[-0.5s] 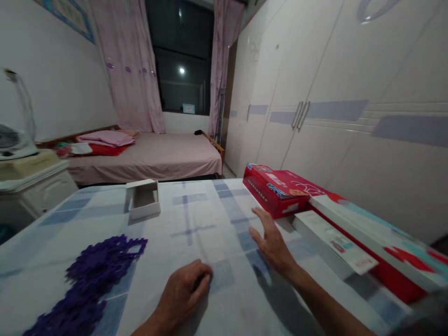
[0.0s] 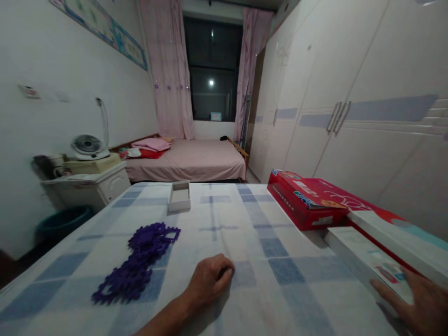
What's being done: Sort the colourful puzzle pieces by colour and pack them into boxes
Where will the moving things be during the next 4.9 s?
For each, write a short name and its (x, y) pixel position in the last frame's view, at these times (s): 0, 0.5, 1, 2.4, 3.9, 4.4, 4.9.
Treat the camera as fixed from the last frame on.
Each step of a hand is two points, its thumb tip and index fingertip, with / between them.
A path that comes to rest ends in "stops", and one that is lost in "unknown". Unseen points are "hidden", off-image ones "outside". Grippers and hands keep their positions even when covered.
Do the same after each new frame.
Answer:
white phone box: (364, 269) hidden hidden (88, 247) hidden (124, 230) (184, 243)
white card lid with printed picture: (371, 257) hidden hidden (212, 223) (209, 224) (212, 213) (204, 197)
bunch of lime green puzzle pieces: hidden hidden hidden (115, 236) (157, 244) stops
left hand: (227, 272)/(234, 275) (227, 271)/(234, 275) (229, 268)/(237, 270) (91, 233)/(115, 226) unknown

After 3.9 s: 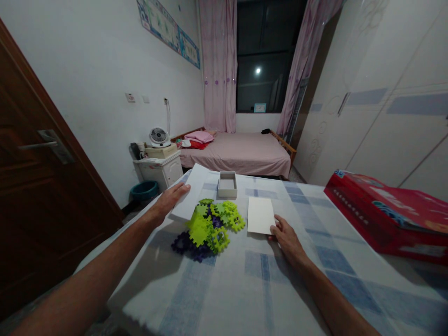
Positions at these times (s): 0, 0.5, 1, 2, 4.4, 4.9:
white phone box: hidden (209, 203) (248, 228) (254, 192) stops
white card lid with printed picture: (261, 215) (262, 206) (254, 188) (254, 188) hidden hidden
right hand: (270, 228)/(269, 216) (272, 218)/(272, 206) (269, 205)/(268, 202) (267, 193)/(267, 194) unknown

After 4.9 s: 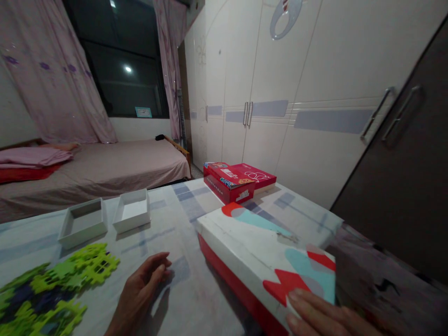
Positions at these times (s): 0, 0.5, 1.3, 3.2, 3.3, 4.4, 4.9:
red shoebox with white interior: hidden (209, 288) (224, 271) (200, 270) (189, 269) hidden hidden
white shoebox lid with teal and red pattern: hidden (226, 247) (296, 207) (106, 222) stops
bunch of yellow puzzle pieces: hidden hidden (219, 259) (189, 258) (180, 261) hidden outside
left hand: (169, 265)/(167, 256) (176, 294)/(191, 272) (178, 288)/(189, 271) (173, 285)/(172, 286) (165, 283)/(164, 285) outside/(103, 308) unknown

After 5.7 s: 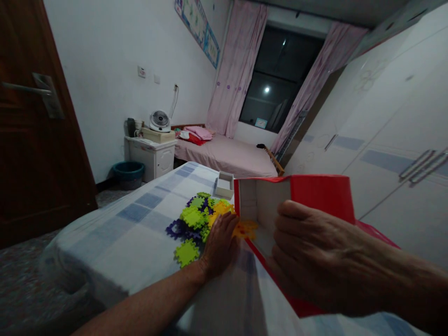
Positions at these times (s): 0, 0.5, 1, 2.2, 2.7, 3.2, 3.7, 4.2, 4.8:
red shoebox with white interior: (294, 233) (305, 234) (341, 224) (339, 263) (343, 248) (298, 211) (294, 215) stops
bunch of yellow puzzle pieces: (227, 218) (227, 224) (226, 223) (222, 230) stops
single yellow puzzle piece: hidden (256, 219) hidden hidden (273, 196) (205, 207) stops
left hand: (233, 237)/(240, 219) (236, 237)/(240, 218) (241, 249)/(251, 242) (266, 221)/(269, 216) (275, 205)/(271, 192) (211, 210)/(209, 203) (249, 236)/(250, 228) (298, 300)/(297, 285) (288, 298)/(293, 286)
right hand: (272, 257)/(280, 263) (288, 255)/(302, 264) (414, 236)/(400, 252) (386, 314)/(366, 316) (390, 280)/(379, 295) (306, 205)/(304, 216) (333, 256)/(330, 250) (325, 262)/(323, 255) (324, 266)/(319, 259)

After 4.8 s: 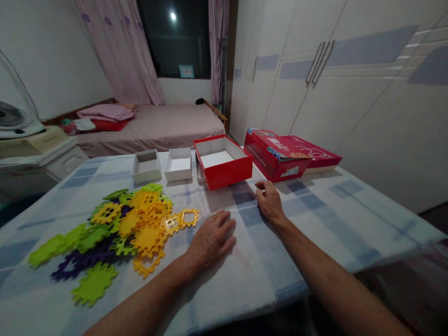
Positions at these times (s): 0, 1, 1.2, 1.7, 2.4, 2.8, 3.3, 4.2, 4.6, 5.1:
left hand: (232, 238)/(236, 225) (231, 238)/(234, 224) (231, 238)/(233, 224) (230, 238)/(233, 224) (231, 237)/(234, 223) (221, 221)/(222, 212) (211, 214)/(213, 205) (196, 208)/(195, 198) (197, 204)/(194, 198) (192, 189)/(190, 183)

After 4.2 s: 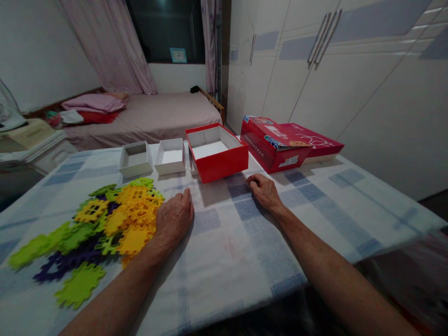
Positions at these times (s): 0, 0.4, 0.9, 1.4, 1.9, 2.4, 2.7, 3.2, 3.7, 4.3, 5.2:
left hand: (189, 202)/(188, 192) (189, 198)/(187, 191) (185, 182)/(182, 176) (186, 184)/(182, 181) (188, 185)/(183, 185) (188, 185)/(182, 180) (187, 185)/(183, 185) stops

